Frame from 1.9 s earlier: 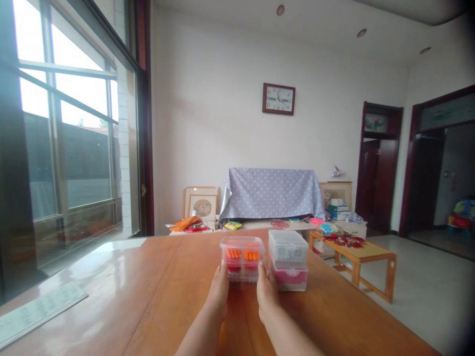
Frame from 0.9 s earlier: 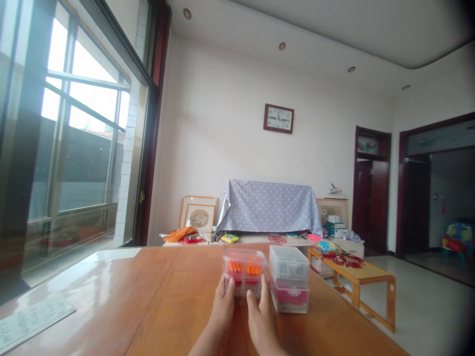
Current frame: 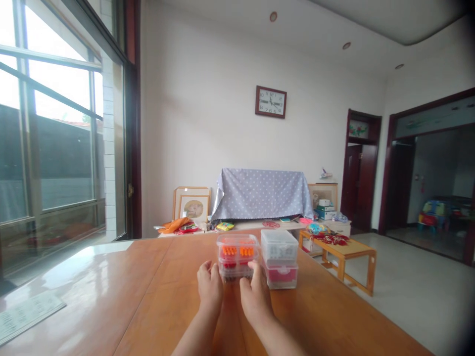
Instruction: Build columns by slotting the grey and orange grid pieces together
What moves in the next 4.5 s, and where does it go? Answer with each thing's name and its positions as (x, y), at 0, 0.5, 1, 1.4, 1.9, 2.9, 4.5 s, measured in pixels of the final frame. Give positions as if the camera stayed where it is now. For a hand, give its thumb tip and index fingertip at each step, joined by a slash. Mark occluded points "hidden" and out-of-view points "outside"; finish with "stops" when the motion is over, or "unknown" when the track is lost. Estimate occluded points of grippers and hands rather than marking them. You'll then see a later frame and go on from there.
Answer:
clear hinged-lid box: (279, 247) (279, 247) (282, 246) (288, 248) (272, 257) (217, 298) (208, 305)
bunch of grey grid pieces: (280, 251) (280, 251) (282, 250) (289, 252) (272, 264) (217, 305) (210, 313)
left hand: (214, 264)/(212, 262) (262, 266)/(261, 258) (284, 261)/(266, 245) (288, 267)/(273, 247) (273, 285)/(256, 264) (206, 327)/(199, 321) (197, 318)/(201, 301)
right hand: (249, 279)/(249, 264) (304, 249)/(309, 243) (305, 247)/(302, 242) (314, 245)/(303, 247) (299, 244)/(293, 249) (238, 283)/(237, 282) (222, 310)/(222, 324)

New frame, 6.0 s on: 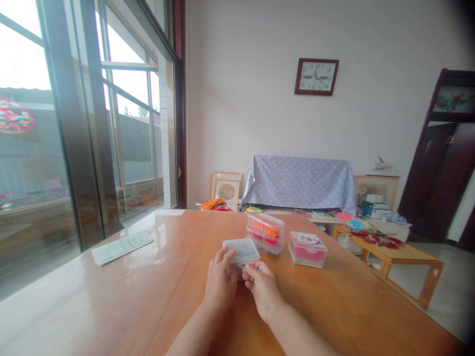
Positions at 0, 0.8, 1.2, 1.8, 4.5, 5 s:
clear hinged-lid box: (241, 256) (242, 262) (241, 266) hidden (213, 244) (214, 243)
bunch of grey grid pieces: (241, 260) (241, 267) (241, 265) hidden (234, 276) (234, 276)
left hand: (229, 271)/(236, 252) (234, 258)/(221, 242) (232, 254)/(225, 245) unknown
right hand: (247, 265)/(249, 266) (255, 256)/(254, 260) (261, 253)/(257, 257) (237, 274)/(233, 265) (250, 260)/(246, 266) (250, 260)/(244, 266)

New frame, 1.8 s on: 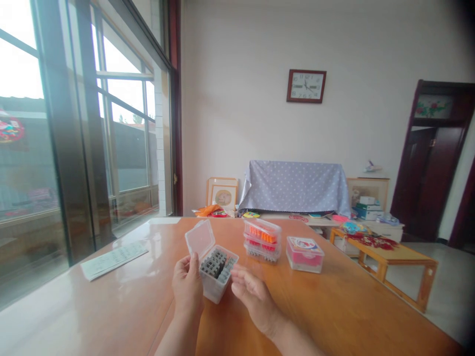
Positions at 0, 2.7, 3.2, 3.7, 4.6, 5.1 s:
clear hinged-lid box: hidden (210, 253) (210, 252) (228, 258) (237, 262) (239, 263)
right hand: (235, 284)/(230, 274) (248, 268)/(244, 275) (248, 268)/(242, 274) (256, 262)/(254, 250) (248, 274)/(250, 260) (247, 274)/(247, 267)

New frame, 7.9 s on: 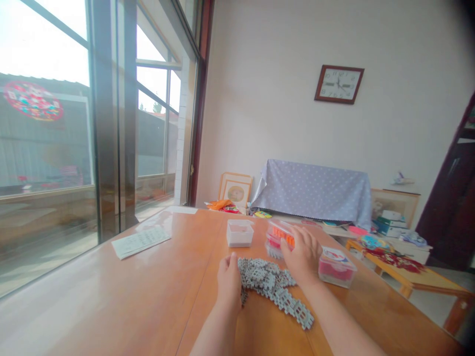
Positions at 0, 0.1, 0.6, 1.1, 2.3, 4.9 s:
clear tub for orange pieces: (283, 234) (284, 234) (284, 234) (247, 257) (245, 264) hidden
clear plastic lid: (284, 226) (285, 226) (285, 225) (248, 247) (248, 253) (267, 245)
bunch of orange grid pieces: (283, 237) (284, 236) (282, 237) (248, 259) (248, 269) hidden
left hand: (235, 254)/(237, 257) (236, 254)/(237, 257) (239, 251)/(235, 254) (248, 249)/(238, 241) (241, 250)/(238, 247) unknown
right hand: (285, 241)/(289, 229) (291, 240)/(296, 229) (295, 242)/(292, 237) (267, 261)/(263, 257) (273, 270)/(261, 270) (281, 262)/(276, 263)

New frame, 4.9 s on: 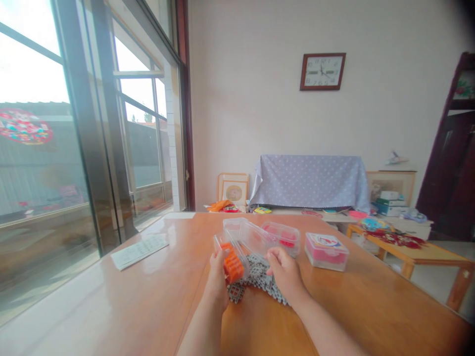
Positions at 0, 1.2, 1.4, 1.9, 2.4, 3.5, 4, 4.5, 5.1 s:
clear tub for orange pieces: hidden hidden (233, 249) (222, 250) (179, 249) hidden (202, 259) (206, 253) (206, 253)
clear plastic lid: (260, 240) (267, 240) (267, 239) (263, 241) (229, 251) (215, 243) (205, 254) (206, 247) (206, 247)
right hand: (270, 254)/(268, 256) (277, 251)/(275, 251) (277, 251)/(275, 251) (275, 252)/(273, 250) (244, 261)/(237, 257) (216, 261)/(214, 260) (221, 269)/(216, 252) (236, 273)/(232, 260) (292, 244)/(291, 237)

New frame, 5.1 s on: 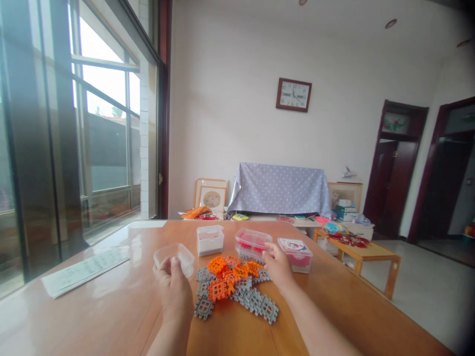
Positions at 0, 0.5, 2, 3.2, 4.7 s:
clear tub of pink pieces: (253, 242) (253, 243) (225, 269) (228, 274) (232, 273)
left hand: (176, 258)/(171, 258) (207, 259)/(204, 258) (215, 262)/(216, 255) (230, 269)/(223, 251) (211, 259)/(230, 257)
right hand: (264, 251)/(264, 245) (264, 252)/(262, 245) (249, 265)/(244, 263) (247, 272)/(238, 273) (251, 258)/(245, 264)

